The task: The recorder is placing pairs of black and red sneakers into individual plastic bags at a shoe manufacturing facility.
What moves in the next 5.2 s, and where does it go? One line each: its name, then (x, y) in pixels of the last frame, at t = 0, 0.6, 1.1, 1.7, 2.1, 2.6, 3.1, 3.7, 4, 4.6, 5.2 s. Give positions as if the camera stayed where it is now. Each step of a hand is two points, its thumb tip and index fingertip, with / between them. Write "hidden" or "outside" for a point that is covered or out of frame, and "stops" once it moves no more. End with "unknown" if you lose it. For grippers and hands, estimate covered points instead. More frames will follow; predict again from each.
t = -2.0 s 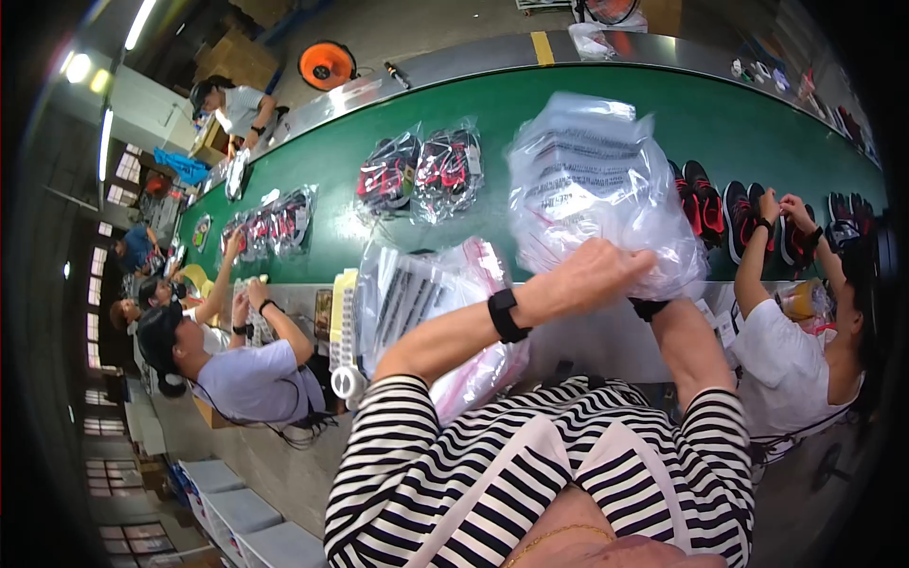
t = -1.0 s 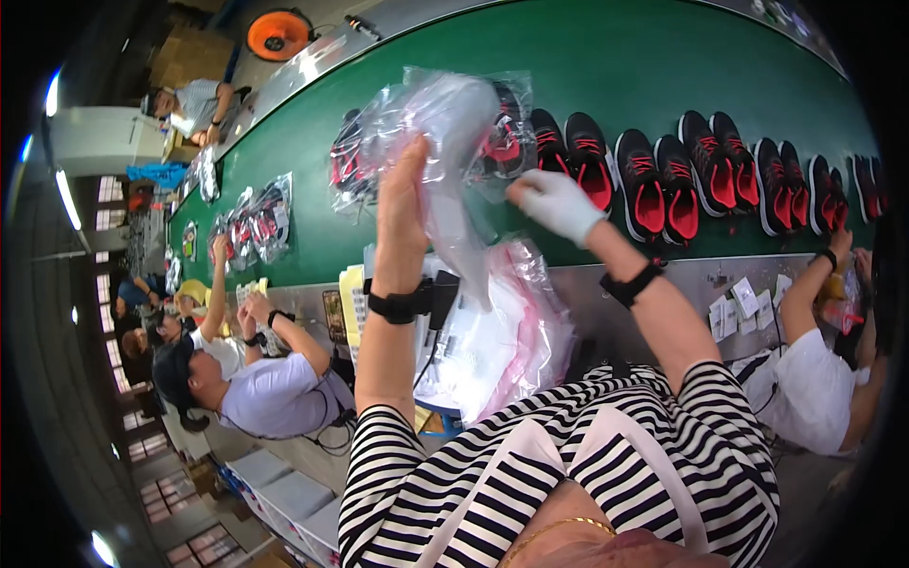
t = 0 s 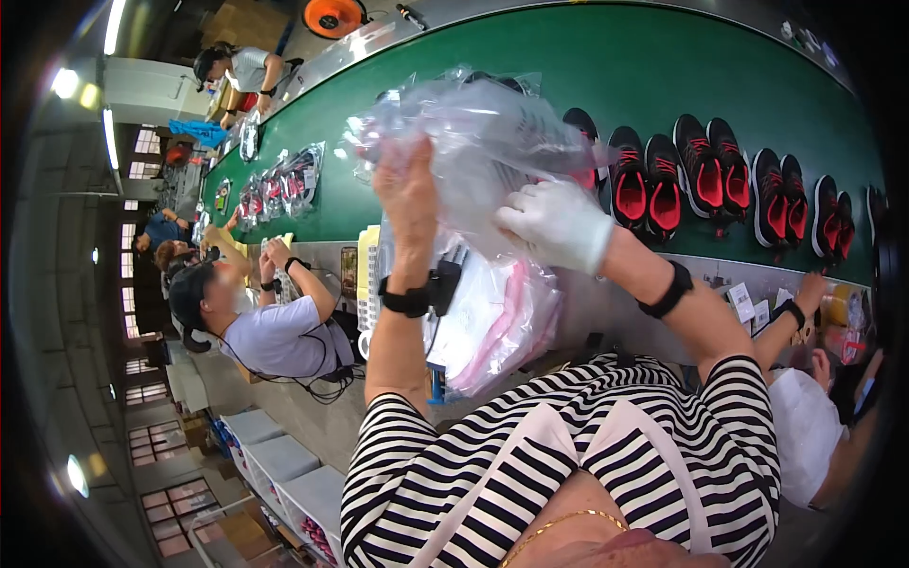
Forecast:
bunch of clear plastic bags: (469, 149) (406, 162) (452, 149) (549, 80) (608, 162) (534, 140) (568, 124) (467, 124) (515, 155) (521, 161) (442, 158)
pair of black and red sneakers: (575, 145) (555, 143) (637, 77) (613, 188) (592, 251) (583, 199) (573, 190) (447, 166) stops
pair of black and red sneakers: (645, 182) (645, 182) (645, 182) (645, 182) (645, 182) (645, 182) (645, 182) (645, 182) (645, 182) (600, 177) (574, 175)
clear plastic bag: hidden hidden hidden hidden hidden (568, 166) (572, 159) (446, 163) stops
left hand: (423, 141)/(425, 132) (376, 161)/(375, 156) (426, 113)/(432, 112) (570, 55)/(570, 43) (668, 224)/(696, 216) (545, 88)/(542, 88) (569, 130)/(580, 105) (456, 121)/(455, 114) (493, 133)/(498, 128) (488, 142)/(487, 136) (389, 144)/(392, 136)
right hand: (524, 231)/(520, 223) (533, 197)/(546, 185) (755, 119)/(697, 87) (601, 244)/(635, 221) (602, 283)/(611, 253) (563, 253)/(567, 246) (555, 256)/(559, 235) (476, 197)/(487, 189) (529, 181)/(531, 189) (571, 244)/(573, 236) (551, 222)/(560, 210)

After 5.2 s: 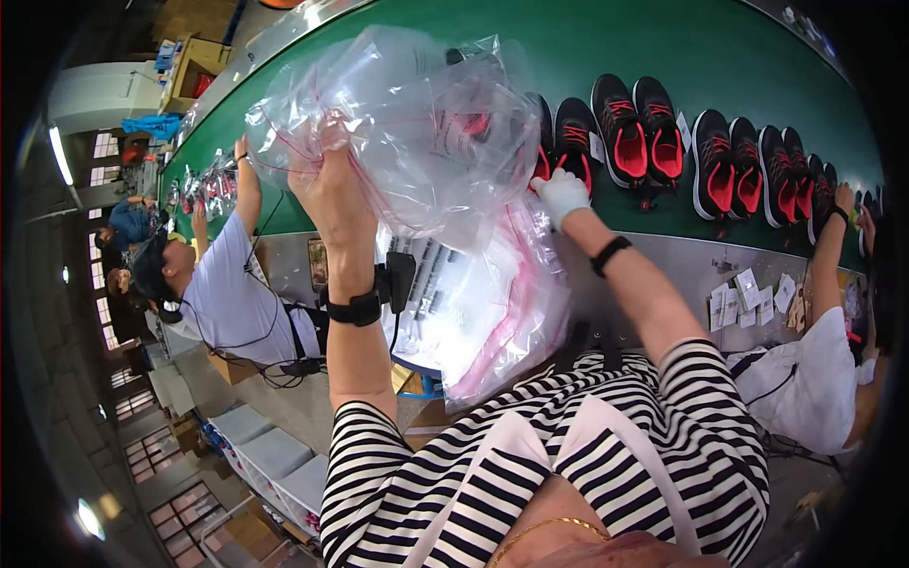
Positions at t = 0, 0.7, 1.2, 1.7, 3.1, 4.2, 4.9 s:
bunch of clear plastic bags: (405, 135) (504, 90) (671, 55) (673, 52) (479, 87) (538, 149) (428, 146)
pair of black and red sneakers: (560, 142) (754, 80) (733, 185) (718, 254) (502, 122) hidden (440, 120)
pair of black and red sneakers: (638, 131) (638, 131) (638, 131) (638, 131) (638, 131) (638, 131) (557, 118)
clear plastic bag: hidden hidden hidden (619, 129) (502, 112) hidden hidden
left hand: (331, 123)/(335, 111) (486, 40)/(495, 39) (698, 41)/(703, 40) (747, 27)/(750, 21) (496, 100)/(493, 91) (502, 135)/(505, 130) (376, 133)/(376, 115)
right hand: (538, 197)/(547, 183) (830, 204)/(802, 146) (704, 232)/(730, 186) (679, 333)/(703, 306) (473, 195)/(480, 188) (601, 253)/(593, 231) (544, 173)/(560, 159)

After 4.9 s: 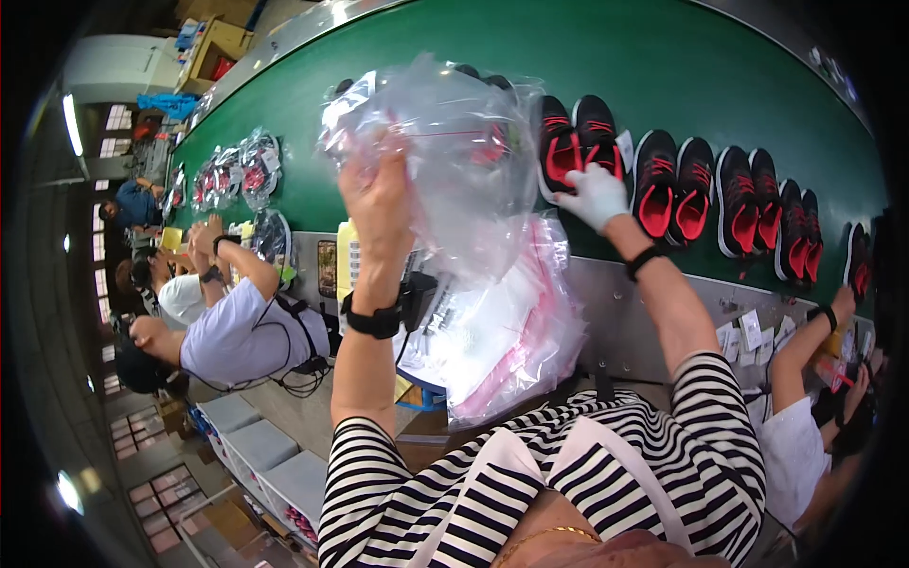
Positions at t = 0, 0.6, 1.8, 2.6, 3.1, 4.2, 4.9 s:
bunch of clear plastic bags: (447, 163) (551, 105) (712, 191) (628, 163) (513, 134) (636, 224) (608, 218)
pair of black and red sneakers: (578, 142) (667, 198) (740, 285) (660, 209) (575, 150) stops
left hand: (395, 143)/(397, 124) (529, 83)/(538, 83) (746, 268)/(760, 265) (649, 233)/(647, 204) (505, 114)/(515, 109) (603, 149)/(614, 177) (585, 170)/(597, 182)
right hand: (559, 197)/(576, 184) (739, 246)/(728, 219) (712, 230)/(697, 211) (593, 229)/(591, 214) (579, 170)/(570, 168) (646, 253)/(647, 200) (604, 237)/(600, 219)

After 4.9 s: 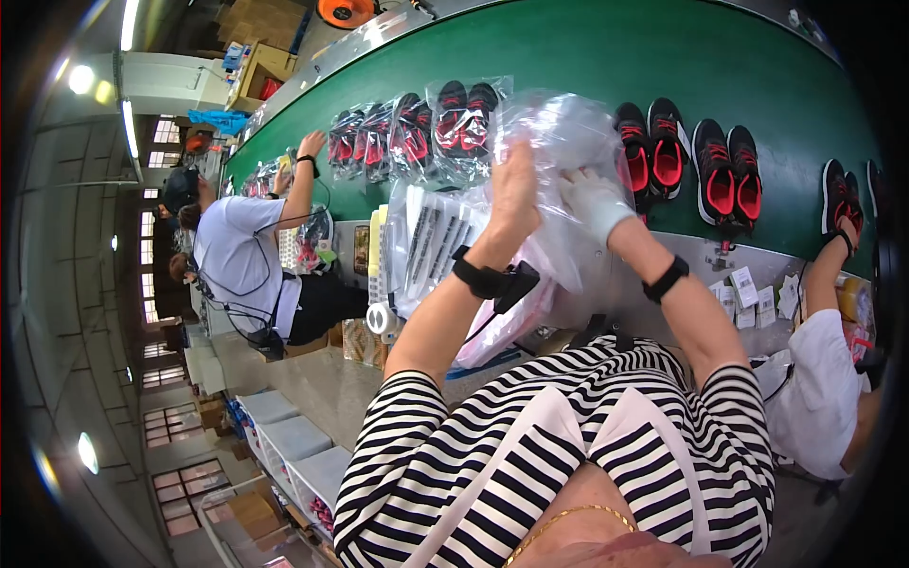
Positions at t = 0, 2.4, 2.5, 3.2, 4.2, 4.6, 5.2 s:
bunch of clear plastic bags: (557, 177) (512, 114) (516, 112) outside (510, 119) (499, 180) (529, 170)
pair of black and red sneakers: hidden (712, 71) (728, 66) (635, 145) (582, 172) (557, 208) (599, 193)
clear plastic bag: hidden hidden hidden (638, 60) (564, 113) (543, 164) hidden
left hand: (515, 135)/(532, 145) (470, 78)/(458, 75) (480, 71)/(468, 69) (593, 7)/(592, 3) (524, 162)/(529, 146) (511, 208)/(518, 190) (613, 136)/(622, 126)
right hand: (564, 198)/(562, 185) (774, 117)/(750, 109) (808, 129)/(778, 107) (605, 234)/(643, 205) (586, 263)/(621, 224) (573, 278)/(614, 251) (576, 265)/(586, 248)

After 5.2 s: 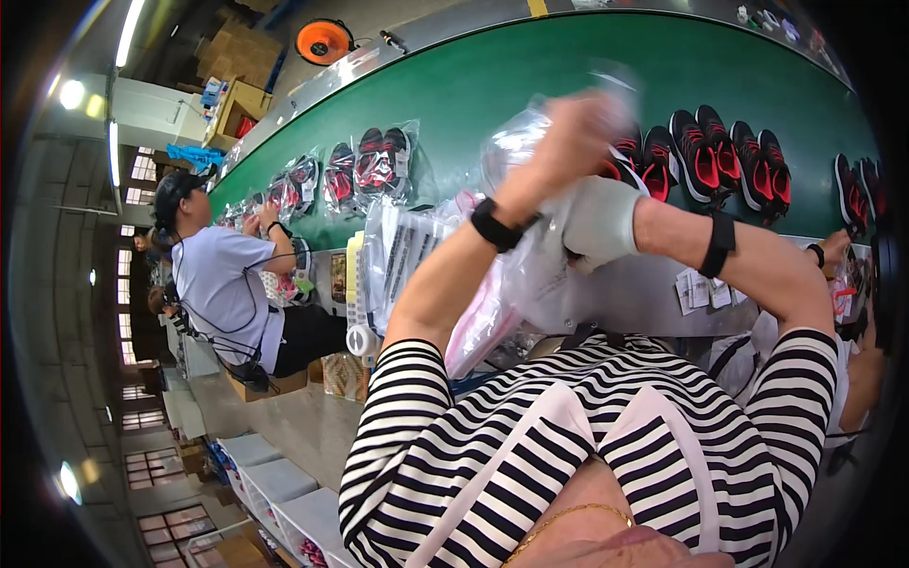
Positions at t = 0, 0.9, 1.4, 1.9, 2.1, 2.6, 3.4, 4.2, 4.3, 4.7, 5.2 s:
bunch of clear plastic bags: (540, 170) (520, 192) (529, 162) (582, 225) (535, 208) (517, 178) (526, 222) (458, 231) (456, 228) (408, 188) (496, 153)
pair of black and red sneakers: (604, 185) (561, 171) (569, 186) (576, 148) (567, 191) (487, 92) (433, 145) stops
pair of black and red sneakers: (579, 118) (579, 118) (579, 118) (579, 118) (579, 118) (579, 118) (579, 118) (579, 118) (579, 118) (549, 151) (647, 46)
clear plastic bag: hidden hidden hidden (597, 122) (585, 141) (490, 82) (434, 139) stops
left hand: (611, 135)/(618, 126) (568, 121)/(576, 118) (591, 151)/(593, 141) (591, 249)/(607, 231) (551, 184)/(564, 170) (535, 146)/(522, 140) (475, 157)/(477, 159) (383, 191)/(379, 195) (376, 185)/(374, 189) (332, 169)/(330, 185) (465, 90)/(459, 105)
right hand: (585, 257)/(591, 243) (549, 246)/(545, 239) (545, 274)/(542, 261) (549, 205)/(550, 200) (558, 207)/(559, 202) (475, 135)/(473, 132) (625, 169)/(629, 158) (587, 180)/(559, 184) (587, 158)/(568, 160) (540, 196)/(541, 197) (763, 82)/(725, 47)

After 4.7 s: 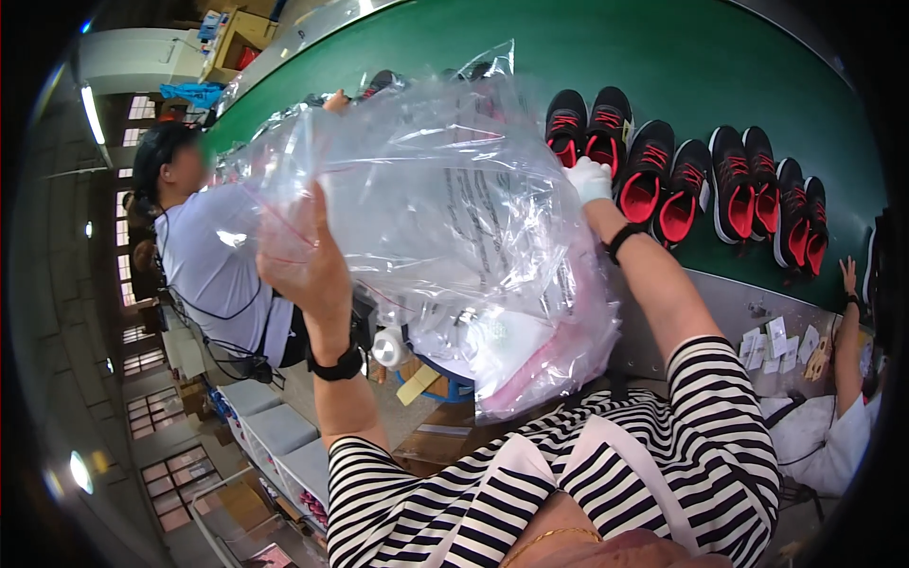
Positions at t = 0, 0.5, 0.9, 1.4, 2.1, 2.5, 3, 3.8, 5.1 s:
bunch of clear plastic bags: (419, 206) (542, 173) (678, 147) (749, 136) (658, 207) (646, 326) (713, 277) (505, 252) (461, 311)
pair of black and red sneakers: (587, 131) (753, 73) (741, 256) (717, 345) (737, 235) (745, 217) (720, 152) (488, 95) (488, 95)
pair of black and red sneakers: (665, 182) (665, 182) (665, 182) (665, 182) (665, 182) (665, 182) (665, 182) (665, 182) (573, 137)
clear plastic bag: hidden hidden hidden hidden (758, 175) (757, 208) (737, 171) (488, 94) (488, 94)
left hand: (316, 185)/(316, 198) (512, 80)/(498, 96) (743, 185)/(761, 165) (845, 271)/(847, 259) (651, 240)/(663, 236) (684, 335)/(719, 322) (757, 363)/(762, 358) (451, 123)/(452, 123) (315, 244)/(329, 230)
right hand: (568, 178)/(569, 178) (860, 178)/(838, 120) (729, 299)/(748, 260) (696, 416)/(728, 374) (714, 344)/(742, 303) (722, 333)/(741, 298) (700, 288)/(696, 275) (512, 185)/(519, 178) (571, 163)/(575, 151)

